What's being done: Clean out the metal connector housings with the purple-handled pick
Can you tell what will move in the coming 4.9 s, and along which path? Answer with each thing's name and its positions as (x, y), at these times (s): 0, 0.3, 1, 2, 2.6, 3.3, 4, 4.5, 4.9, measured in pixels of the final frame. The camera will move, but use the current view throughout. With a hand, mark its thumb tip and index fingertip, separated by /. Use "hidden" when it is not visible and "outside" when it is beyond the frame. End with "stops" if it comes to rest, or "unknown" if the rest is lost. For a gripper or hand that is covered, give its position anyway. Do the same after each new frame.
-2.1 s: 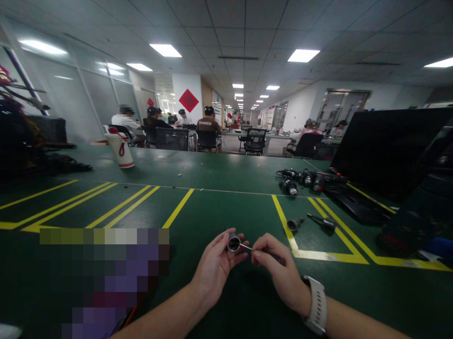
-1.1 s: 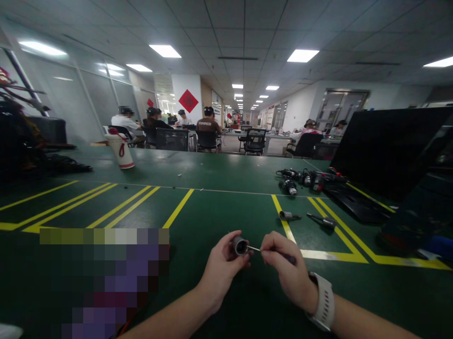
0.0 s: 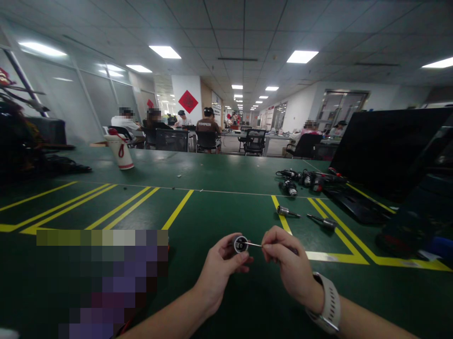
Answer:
purple-handled pick: (269, 248) (268, 245) (269, 245) (268, 245) (273, 251) (268, 264) (271, 265) (273, 260) (277, 256)
right hand: (265, 248)/(268, 253) (268, 244)/(270, 248) (269, 242)/(271, 247) (268, 244)/(271, 248) (268, 251)/(272, 260) (263, 264)/(262, 276) (266, 265)/(265, 277) (266, 259)/(269, 272) (270, 255)/(274, 268)

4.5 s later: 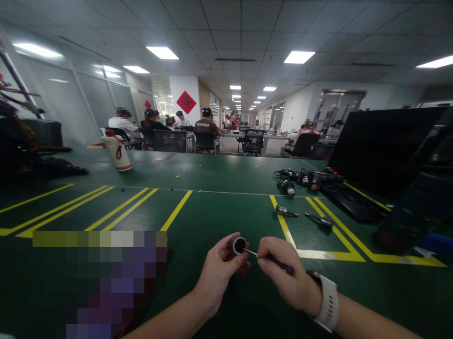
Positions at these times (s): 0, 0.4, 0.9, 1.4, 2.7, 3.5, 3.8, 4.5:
purple-handled pick: (270, 259) (274, 255) (273, 252) (272, 250) (275, 236) (252, 248) (256, 247) (336, 246)
metal connector housing: (239, 245) (240, 248) (241, 250) (241, 249) (239, 246) (242, 253) (243, 250) (345, 248)
left hand: (249, 254)/(240, 234) (252, 258)/(244, 238) (252, 261)/(245, 241) (251, 261)/(246, 241) (248, 255)/(242, 238) (256, 276)/(259, 249) (260, 277)/(256, 239) (254, 278)/(258, 251)
right hand: (264, 258)/(266, 271) (267, 254)/(272, 267) (266, 253)/(271, 264) (266, 250)/(271, 258) (272, 234)/(275, 238) (246, 267)/(241, 255) (255, 254)/(246, 251) (336, 244)/(333, 241)

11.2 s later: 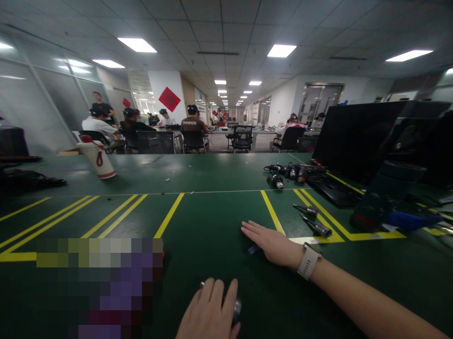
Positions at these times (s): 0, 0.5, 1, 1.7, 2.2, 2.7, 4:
purple-handled pick: (253, 250) (266, 328) (305, 273) (290, 285) (290, 288) (280, 273) (278, 284)
metal connector housing: (232, 306) (224, 296) (225, 280) (223, 272) (229, 278) (228, 273) (232, 262)
left hand: (220, 318)/(238, 283) (217, 303)/(232, 282) (220, 290)/(232, 267) (217, 285)/(228, 258) (223, 311)/(248, 288) (230, 282)/(229, 257) (239, 267)/(231, 249)
right hand: (267, 247)/(241, 230) (261, 313)/(240, 291) (277, 280)/(262, 282) (265, 285)/(263, 297) (277, 294)/(272, 298) (272, 276)/(269, 279) (269, 301)/(266, 301)

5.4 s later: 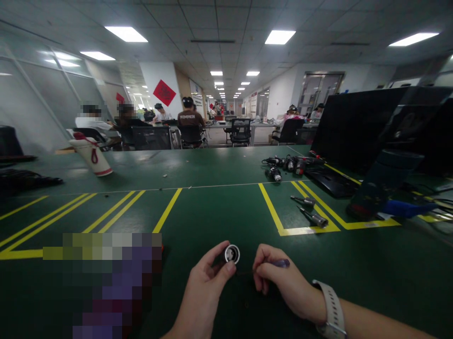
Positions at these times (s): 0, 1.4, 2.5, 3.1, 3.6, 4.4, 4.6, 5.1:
purple-handled pick: (272, 266) (265, 294) (261, 304) (262, 307) (258, 304) (284, 261) (283, 264) (278, 266)
metal connector housing: (232, 254) (229, 259) (229, 261) (229, 261) (229, 263) (226, 258) (237, 267) (243, 273)
left hand: (236, 259)/(229, 242) (233, 261)/(232, 245) (232, 260)/(233, 248) (233, 260)/(234, 247) (233, 260)/(234, 248) (229, 256)/(228, 243) (239, 265)/(239, 251) (246, 273)/(248, 259)
right hand: (258, 272)/(256, 269) (260, 290)/(248, 296) (260, 297)/(248, 304) (262, 297)/(248, 305) (259, 299)/(247, 307) (272, 280)/(271, 283) (273, 281)/(270, 283) (268, 281)/(264, 283)

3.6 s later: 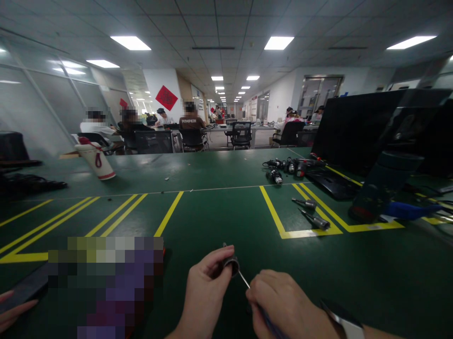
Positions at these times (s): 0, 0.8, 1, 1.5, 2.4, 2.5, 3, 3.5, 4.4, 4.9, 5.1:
purple-handled pick: (260, 307) (287, 264) (285, 266) (281, 268) (282, 265) (282, 259) (282, 256) (282, 256) (268, 274) (282, 278) (280, 289)
metal connector housing: (231, 266) (228, 261) (239, 270) (245, 276) (244, 283) (244, 283) (246, 283) (250, 284) (234, 262) (237, 265) (238, 267)
left hand: (235, 263)/(236, 250) (231, 258)/(230, 245) (241, 268)/(241, 254) (249, 275)/(250, 262) (249, 281)/(249, 267) (249, 281)/(249, 267) (249, 281)/(253, 269) (253, 284)/(260, 273) (234, 267)/(236, 248) (240, 270)/(238, 248) (242, 273)/(239, 252)
right hand: (262, 302)/(249, 311) (275, 283)/(274, 286) (275, 284)/(273, 286) (271, 284)/(267, 286) (271, 282)/(269, 285) (271, 276)/(270, 278) (271, 271)/(271, 271) (273, 271)/(274, 271) (269, 276)/(266, 274) (271, 281)/(272, 287) (270, 289)/(268, 304)

